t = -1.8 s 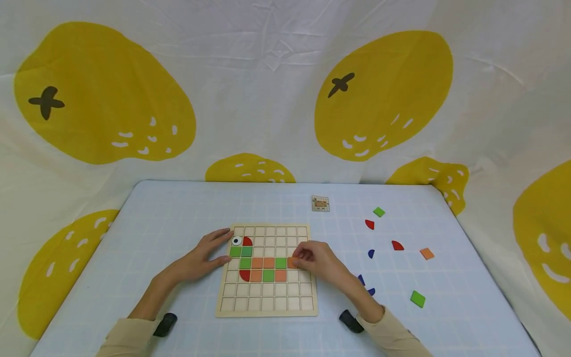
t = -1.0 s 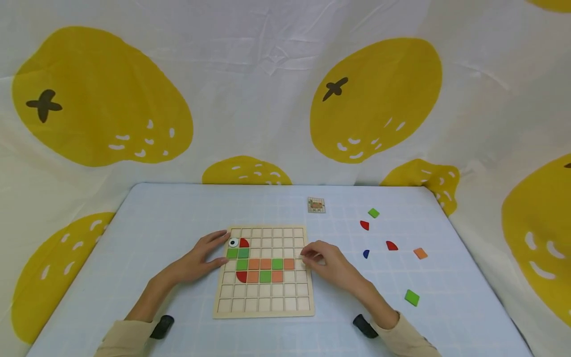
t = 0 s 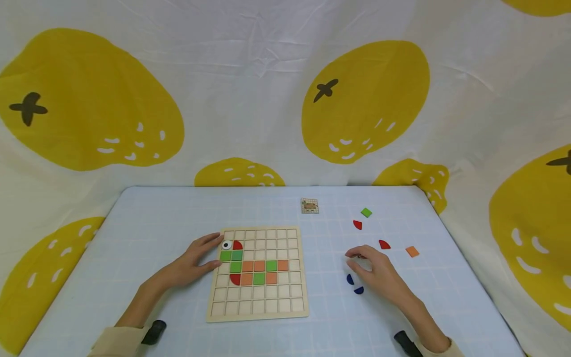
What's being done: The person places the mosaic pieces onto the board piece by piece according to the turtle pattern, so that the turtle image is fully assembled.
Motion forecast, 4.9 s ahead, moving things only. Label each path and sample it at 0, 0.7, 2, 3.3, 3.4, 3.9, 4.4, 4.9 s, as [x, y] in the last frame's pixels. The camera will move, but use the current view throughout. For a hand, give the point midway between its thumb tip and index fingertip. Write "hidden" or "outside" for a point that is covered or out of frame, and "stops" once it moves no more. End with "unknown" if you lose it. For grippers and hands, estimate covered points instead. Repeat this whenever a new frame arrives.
green square tile: hidden hidden [399, 286] [340, 260] [336, 260] [312, 264] [292, 269] [283, 276]
right hand: [347, 263] [377, 279] [390, 286] [339, 263] [335, 262] [312, 266] [293, 272] [283, 278]

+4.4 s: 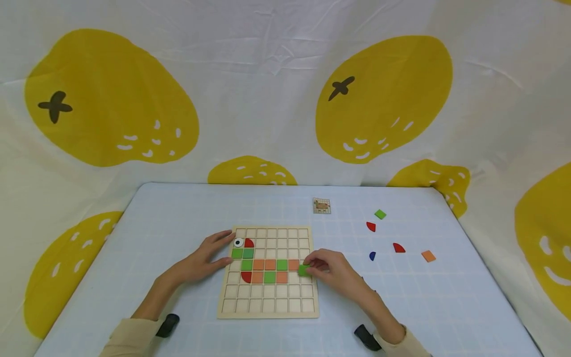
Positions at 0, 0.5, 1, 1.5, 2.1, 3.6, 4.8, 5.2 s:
green square tile: [303, 270] [294, 276] stops
green square tile: [380, 214] [380, 214] [380, 214] [380, 214] [380, 214] [379, 215] [362, 218] [350, 219]
right hand: [303, 273] [294, 278] [298, 275] [313, 260] [339, 238] [374, 215] [362, 218] [350, 219]

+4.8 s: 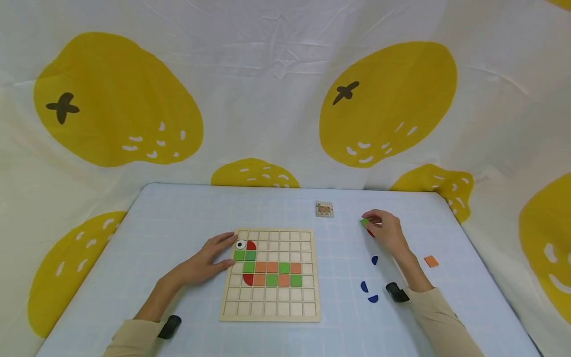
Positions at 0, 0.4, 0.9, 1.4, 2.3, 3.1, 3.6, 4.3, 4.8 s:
green square tile: [365, 222] [353, 223] [334, 225] [311, 231] [280, 245] [273, 255] stops
right hand: [365, 222] [353, 223] [333, 227] [311, 233] [278, 246] [271, 256] [283, 251] [319, 242] [351, 239]

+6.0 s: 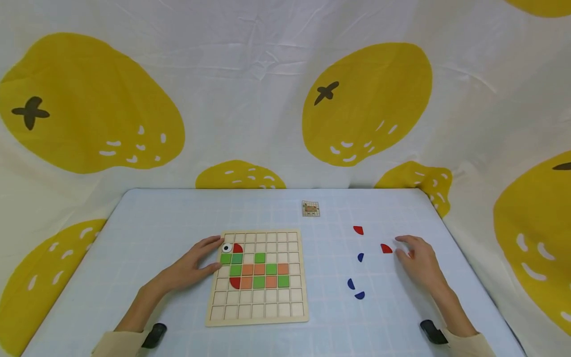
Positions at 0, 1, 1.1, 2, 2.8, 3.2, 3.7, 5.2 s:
orange square tile: hidden [415, 254] [414, 254] [371, 239] [333, 234] [312, 234] [288, 239] [271, 258]
right hand: [399, 247] [407, 256] [405, 256] [368, 240] [331, 234] [309, 235] [286, 241] [278, 254]

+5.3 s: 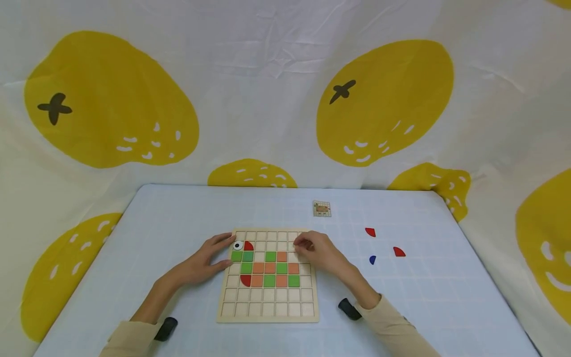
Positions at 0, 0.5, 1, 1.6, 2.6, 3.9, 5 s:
red quarter-circle tile: [370, 232] [370, 232] [370, 232] [370, 232] [363, 230] [313, 228] [264, 246]
right hand: [293, 250] [316, 239] [343, 229] [363, 227] [359, 231] [307, 233] [262, 247]

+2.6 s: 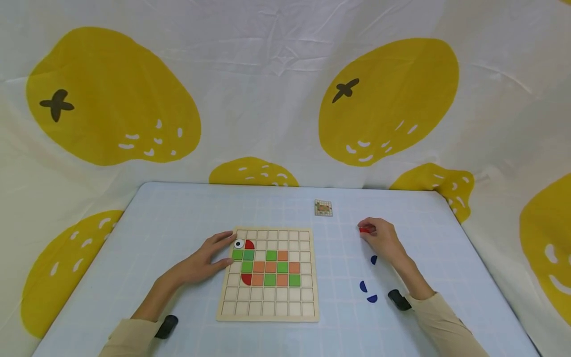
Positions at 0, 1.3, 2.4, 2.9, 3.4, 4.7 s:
red quarter-circle tile: [365, 230] [314, 228] [265, 245] [260, 254] stops
right hand: [361, 232] [308, 233] [263, 247] [257, 255] [258, 254] [328, 238]

